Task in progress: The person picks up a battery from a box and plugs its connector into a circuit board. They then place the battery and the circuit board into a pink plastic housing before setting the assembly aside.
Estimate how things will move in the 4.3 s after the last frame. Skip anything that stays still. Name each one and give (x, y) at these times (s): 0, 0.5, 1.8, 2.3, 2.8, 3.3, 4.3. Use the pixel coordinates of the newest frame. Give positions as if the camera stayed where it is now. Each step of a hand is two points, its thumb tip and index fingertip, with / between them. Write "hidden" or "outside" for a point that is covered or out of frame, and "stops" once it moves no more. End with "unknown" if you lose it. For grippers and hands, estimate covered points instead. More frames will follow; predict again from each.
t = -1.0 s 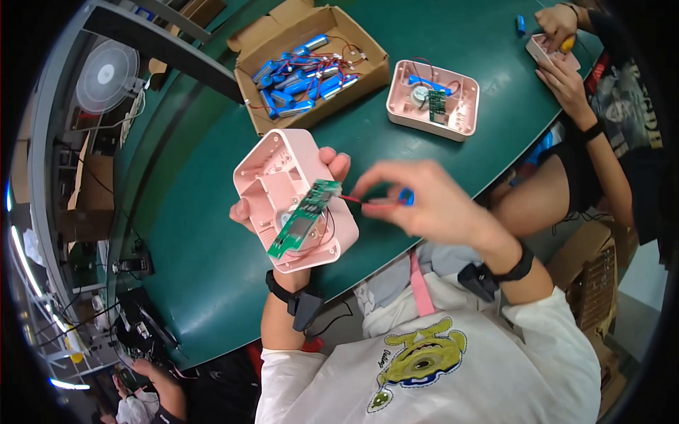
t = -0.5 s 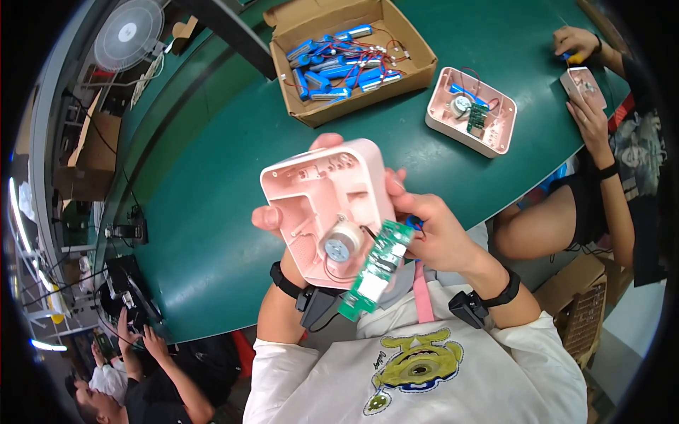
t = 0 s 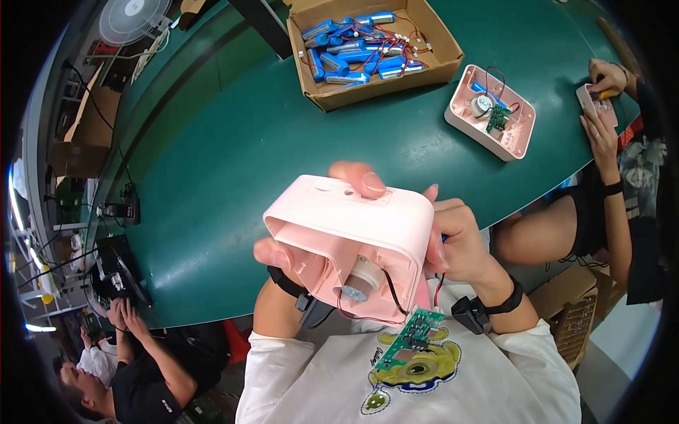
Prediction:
pink plastic housing: (348, 246) (345, 189) (379, 178) (384, 198) (395, 212) (388, 176) (367, 182)
green circuit board: (410, 339) (349, 250) (378, 223) (402, 275) (421, 270) (418, 240) (348, 186)
blue battery with wires: (442, 238) (433, 213) (455, 198) (460, 209) (464, 199) (469, 190) hidden
left hand: (262, 277)/(381, 175) (269, 150)/(378, 120) (337, 157)/(359, 131) (360, 187)/(373, 133) (371, 203)/(382, 160) (364, 161)/(367, 121) (347, 156)/(357, 139)
right hand: (400, 249)/(401, 249) (385, 205)/(388, 215) (416, 194)/(408, 193) (424, 212)/(416, 202) (425, 211)/(419, 201) (433, 195)/(428, 177) (391, 169)/(391, 161)

